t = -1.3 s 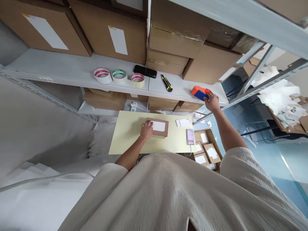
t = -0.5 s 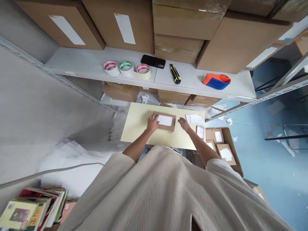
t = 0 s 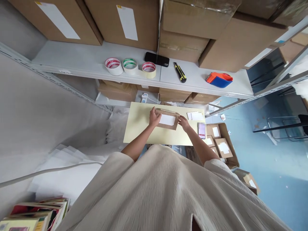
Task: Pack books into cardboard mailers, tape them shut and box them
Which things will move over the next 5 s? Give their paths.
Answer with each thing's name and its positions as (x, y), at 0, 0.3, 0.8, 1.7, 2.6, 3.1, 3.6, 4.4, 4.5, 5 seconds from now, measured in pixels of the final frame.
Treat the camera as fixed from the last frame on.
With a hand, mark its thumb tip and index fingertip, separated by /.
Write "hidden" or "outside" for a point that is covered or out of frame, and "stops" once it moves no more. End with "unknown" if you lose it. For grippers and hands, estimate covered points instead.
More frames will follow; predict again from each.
white adhesive label: (197, 116) (197, 116) (197, 116) (197, 116) (195, 115) (196, 115) (207, 116) stops
left hand: (160, 114)/(155, 106) (156, 114)/(152, 110) (156, 119)/(156, 112) (186, 124)/(190, 122) (187, 126)/(189, 124) (188, 126)/(190, 124) (195, 120)/(193, 112) (199, 119)/(198, 112) stops
right hand: (178, 117)/(177, 115) (176, 114)/(175, 117) (174, 119)/(176, 120) (195, 120)/(195, 120) (193, 118)/(193, 116) (200, 114)/(200, 114) (210, 114)/(213, 116) (209, 114)/(211, 116) stops

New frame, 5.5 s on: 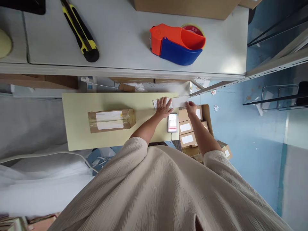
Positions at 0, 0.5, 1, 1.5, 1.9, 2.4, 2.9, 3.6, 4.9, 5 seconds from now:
white adhesive label: (180, 102) (180, 102) (187, 104) (179, 104) (159, 108) (121, 118) (96, 128) (86, 134) (90, 134) (91, 133)
left hand: (174, 108)/(171, 99) (174, 109)/(170, 99) (173, 111)/(170, 99) (167, 108)/(169, 96) (158, 107)/(156, 105) (125, 118)/(126, 112) (98, 129)/(104, 122) (85, 129)/(87, 132) (94, 128)/(97, 127) (95, 128)/(97, 127)
right hand: (186, 101)/(186, 104) (184, 100)/(185, 104) (190, 105)/(193, 109) (188, 103)/(189, 105) (159, 110)/(162, 108) (118, 127)/(129, 120) (88, 137)/(107, 127) (76, 137)/(95, 128) (72, 142)/(93, 129) (76, 139)/(95, 128)

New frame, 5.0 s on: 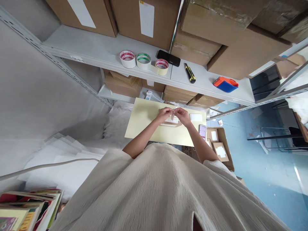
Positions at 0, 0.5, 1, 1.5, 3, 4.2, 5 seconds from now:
white adhesive label: (173, 114) (175, 111) (173, 108) (159, 107) (172, 116) stops
white label backing paper: hidden (170, 107) (155, 108) (111, 114) hidden hidden hidden
left hand: (173, 112)/(173, 113) (168, 112)/(168, 113) (145, 109)/(145, 110) (113, 116)/(113, 117) (164, 116)/(163, 113) (166, 127)/(169, 116) (163, 123)/(160, 113)
right hand: (173, 111)/(173, 112) (180, 110)/(180, 112) (180, 107)/(182, 109) (159, 103)/(162, 106) (178, 119)/(178, 119) (170, 126)/(171, 117) (177, 122)/(181, 118)

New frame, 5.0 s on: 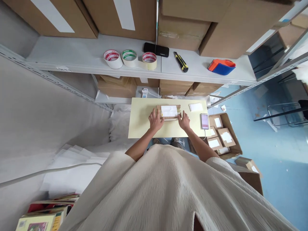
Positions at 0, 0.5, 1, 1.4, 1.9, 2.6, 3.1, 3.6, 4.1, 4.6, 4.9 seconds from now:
taped cardboard mailer: (169, 112) (178, 107) (217, 116) (239, 134) (230, 151) (224, 148) (226, 148) (227, 150) (222, 152) (219, 152) (223, 151)
white adhesive label: (169, 111) (178, 107) (219, 116) (241, 134) (231, 151) (225, 147) (227, 148) (227, 150) (222, 151) (219, 150) (223, 150)
left hand: (163, 118)/(159, 109) (168, 113)/(164, 105) (204, 118)/(203, 110) (223, 134)/(226, 125) (223, 158)/(219, 145) (218, 157)/(212, 147) (219, 159)/(217, 149) (220, 163)/(220, 153) (212, 156)/(215, 154) (208, 154)/(210, 153) (212, 152)/(214, 152)
right hand: (177, 115)/(181, 110) (190, 112)/(186, 114) (230, 125)/(223, 121) (250, 143)/(242, 140) (239, 154)/(235, 154) (232, 147)/(230, 147) (235, 148)/(230, 149) (233, 151)/(231, 152) (214, 154)/(222, 152) (210, 154)/(218, 152) (215, 152)/(219, 151)

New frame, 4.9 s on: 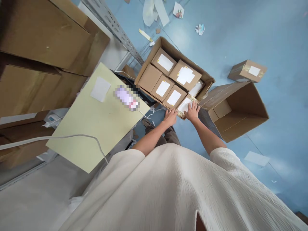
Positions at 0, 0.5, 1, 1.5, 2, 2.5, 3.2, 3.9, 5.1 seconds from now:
white adhesive label: (185, 105) (192, 104) stops
small pink book: hidden hidden (121, 215) (121, 215) (121, 215) (121, 215) (123, 214) (122, 214) (88, 209)
left hand: (175, 118)/(179, 112) (156, 115)/(158, 106) (123, 147)/(119, 138) (114, 186)/(106, 182) (126, 193)/(120, 191) (129, 201)/(124, 201) (129, 207)/(126, 206) (127, 208)/(125, 208) (87, 204)/(93, 194)
right hand: (182, 110)/(188, 103) (168, 108)/(168, 100) (130, 134)/(126, 126) (109, 174)/(105, 172) (115, 189)/(115, 186) (117, 195)/(118, 192) (122, 204)/(123, 202) (122, 206)/(121, 205) (96, 201)/(93, 197)

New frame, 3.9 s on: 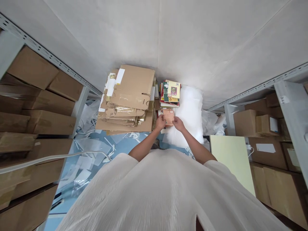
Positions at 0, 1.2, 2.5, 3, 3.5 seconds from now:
small pink book: (168, 117) (218, 149) (239, 174) (235, 172) (233, 172)
left hand: (165, 120)/(165, 116) (217, 144)/(215, 148) (236, 172)/(231, 171) (228, 166)/(227, 167) (224, 166)/(225, 166)
right hand: (173, 121)/(171, 117) (213, 150)/(214, 146) (232, 178)/(230, 176) (226, 178)/(225, 175) (226, 177)/(223, 174)

